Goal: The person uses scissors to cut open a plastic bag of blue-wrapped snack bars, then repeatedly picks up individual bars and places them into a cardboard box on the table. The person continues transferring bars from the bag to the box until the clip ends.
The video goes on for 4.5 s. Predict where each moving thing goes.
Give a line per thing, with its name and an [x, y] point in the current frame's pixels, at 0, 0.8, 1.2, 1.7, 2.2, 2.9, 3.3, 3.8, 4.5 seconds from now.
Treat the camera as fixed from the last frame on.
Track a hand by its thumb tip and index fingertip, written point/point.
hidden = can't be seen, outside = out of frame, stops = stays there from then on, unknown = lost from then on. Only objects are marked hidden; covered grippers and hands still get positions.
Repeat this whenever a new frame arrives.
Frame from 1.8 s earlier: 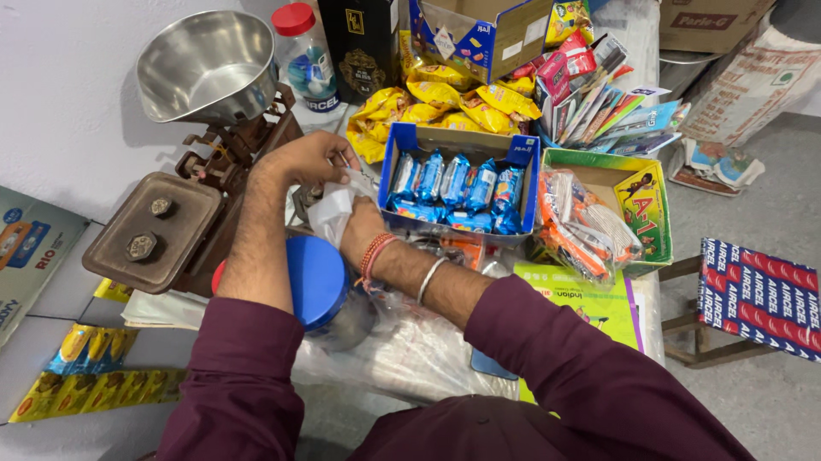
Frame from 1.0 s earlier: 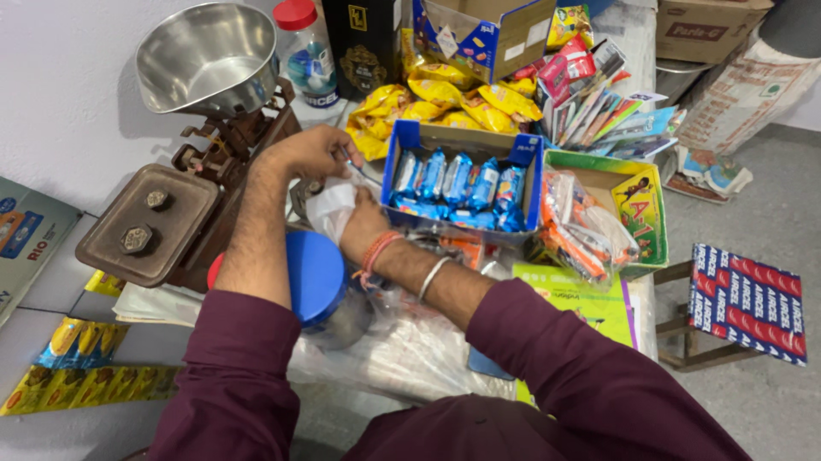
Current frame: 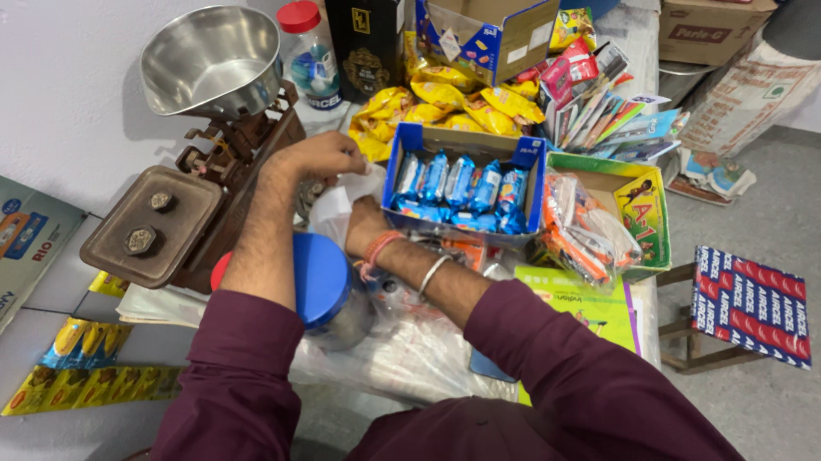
translucent white plastic bag of snack bars: [336, 215] [340, 211] [334, 213] [347, 213] [355, 224] stops
blue-wrapped snack bar: hidden hidden hidden [428, 159] [445, 164] [419, 178] [419, 179] [420, 178] [412, 173]
left hand: [362, 170]/[358, 172] [358, 165]/[355, 169] [351, 164]/[357, 170] [362, 157]/[359, 158] [391, 154]/[369, 158] [391, 160]/[376, 157] stops
right hand: [316, 234]/[326, 216] [324, 223]/[320, 216] [369, 220]/[369, 213] [438, 182]/[444, 143] [454, 185]/[459, 153] [430, 199]/[435, 171] [436, 190]/[440, 170] [441, 189]/[440, 181] [422, 207]/[416, 202]

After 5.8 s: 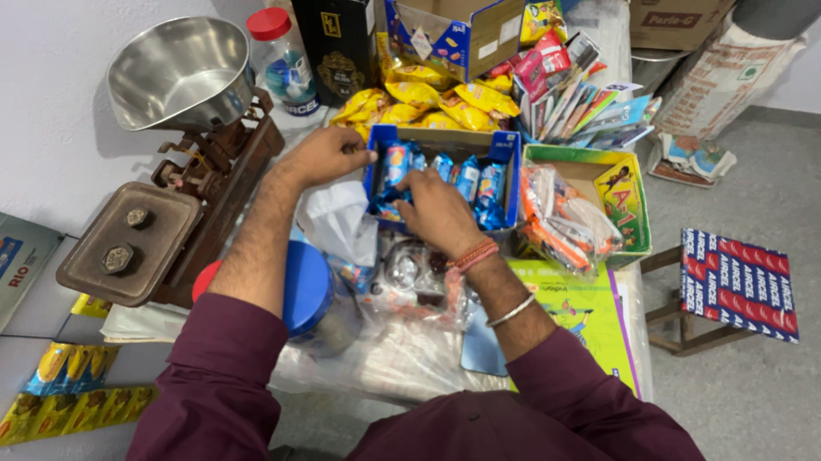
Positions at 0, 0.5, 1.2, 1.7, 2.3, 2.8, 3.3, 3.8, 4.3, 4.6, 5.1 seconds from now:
translucent white plastic bag of snack bars: [337, 227] [337, 227] [337, 227] [337, 227] [356, 212] [338, 205] [393, 208] [433, 105] [420, 21] [380, 34] [405, 50]
left hand: [370, 159]/[358, 157] [369, 161]/[357, 158] [372, 158]/[356, 158] [367, 165]/[343, 148] [371, 240]/[338, 171] [272, 192]/[250, 166] [317, 129]/[284, 94] [332, 80]/[251, 35] [382, 81]/[387, 72] [360, 86]/[355, 74] [368, 86]/[357, 68]
right hand: [398, 207]/[406, 187] [399, 207]/[407, 186] [401, 197]/[403, 176] [432, 193]/[433, 172] [446, 198]/[445, 177] [453, 198]/[452, 172] [451, 309]/[473, 186] [476, 112]/[486, 90] [459, 70]/[478, 41] [455, 63]/[473, 42] [434, 60]/[431, 47]

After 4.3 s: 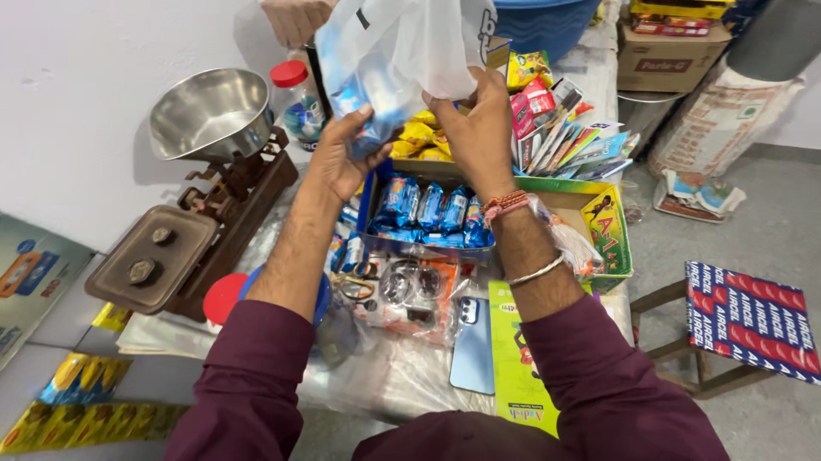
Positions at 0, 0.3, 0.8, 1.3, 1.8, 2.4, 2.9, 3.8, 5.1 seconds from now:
translucent white plastic bag of snack bars: [398, 58] [370, 69] [392, 82] [400, 90] [355, 78] [351, 88] [352, 92] [355, 92] [357, 99]
blue-wrapped snack bar: hidden hidden hidden [388, 109] [454, 72] [453, 164] [431, 184] [428, 188] [418, 185]
left hand: [367, 106]/[376, 101] [350, 111]/[350, 101] [358, 111]/[352, 97] [363, 114]/[356, 95] [332, 101]/[332, 105] [327, 107]/[334, 111] [327, 109]/[335, 117] [331, 110]/[339, 118] [331, 108]/[342, 117]
right hand: [428, 98]/[446, 75] [419, 91]/[432, 74] [417, 91]/[414, 80] [416, 97]/[415, 98] [481, 68]/[473, 79] [449, 177]/[459, 148] [436, 200]/[435, 176] [429, 207]/[442, 189] [425, 205]/[432, 205]

